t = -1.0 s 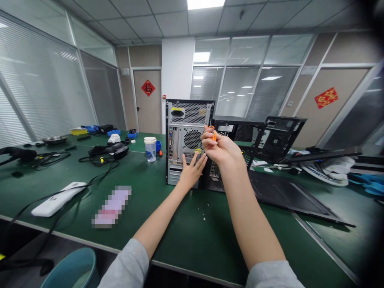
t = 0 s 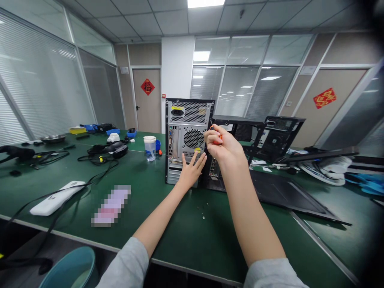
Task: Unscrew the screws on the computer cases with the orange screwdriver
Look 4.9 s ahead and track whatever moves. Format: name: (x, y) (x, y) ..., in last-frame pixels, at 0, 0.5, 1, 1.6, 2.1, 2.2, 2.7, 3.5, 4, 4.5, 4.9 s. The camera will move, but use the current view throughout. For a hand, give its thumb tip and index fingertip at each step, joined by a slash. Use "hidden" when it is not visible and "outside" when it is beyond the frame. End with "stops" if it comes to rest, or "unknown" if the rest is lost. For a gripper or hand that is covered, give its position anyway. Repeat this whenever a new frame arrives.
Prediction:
right hand: (213, 127)/(219, 128) (214, 128)/(215, 126) (214, 128)/(212, 124) (212, 132)/(207, 123) (210, 136)/(211, 122) (209, 136)/(212, 122) (214, 126)/(218, 122) (215, 126)/(221, 117) (212, 128)/(220, 123) (212, 128)/(222, 121) (213, 131)/(223, 121)

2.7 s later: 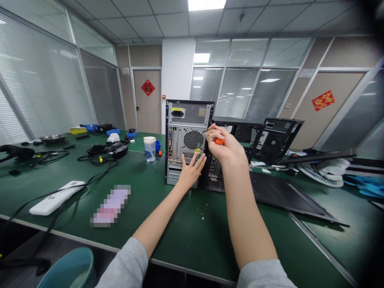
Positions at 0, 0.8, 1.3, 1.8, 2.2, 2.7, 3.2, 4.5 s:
orange screwdriver: (218, 139) (220, 137) (217, 137) (218, 137) (219, 135) (218, 137) (211, 138) (210, 134)
right hand: (214, 128)/(217, 123) (215, 127)/(220, 119) (211, 129)/(219, 124) (211, 130)/(221, 123) (212, 132)/(222, 122) (211, 128)/(221, 131) (207, 129)/(211, 131) (208, 124)/(212, 127)

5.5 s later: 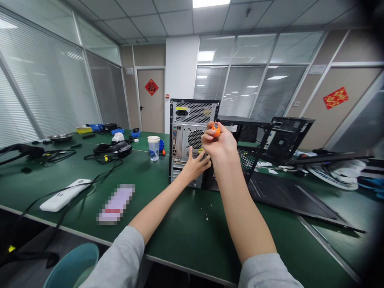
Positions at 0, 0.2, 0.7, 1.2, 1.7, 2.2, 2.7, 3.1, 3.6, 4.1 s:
right hand: (216, 124)/(216, 122) (216, 124)/(217, 122) (214, 123)/(218, 119) (213, 127)/(215, 118) (213, 128)/(220, 131) (215, 126)/(220, 128) (216, 125)/(221, 127) (214, 125)/(219, 124) (214, 122)/(220, 121) (215, 125)/(220, 121)

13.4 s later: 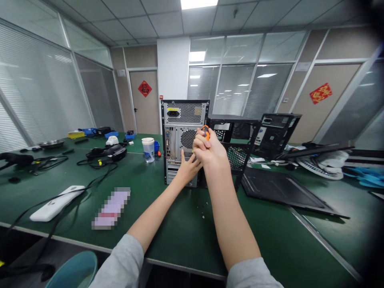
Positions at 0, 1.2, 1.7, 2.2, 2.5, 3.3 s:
orange screwdriver: (206, 133) (213, 128) (213, 129) (202, 135) (205, 132) (210, 128)
right hand: (205, 128)/(205, 129) (207, 120)/(212, 118) (209, 122)/(217, 118) (201, 127)/(202, 129) (199, 131)/(207, 130) (204, 123)/(213, 127)

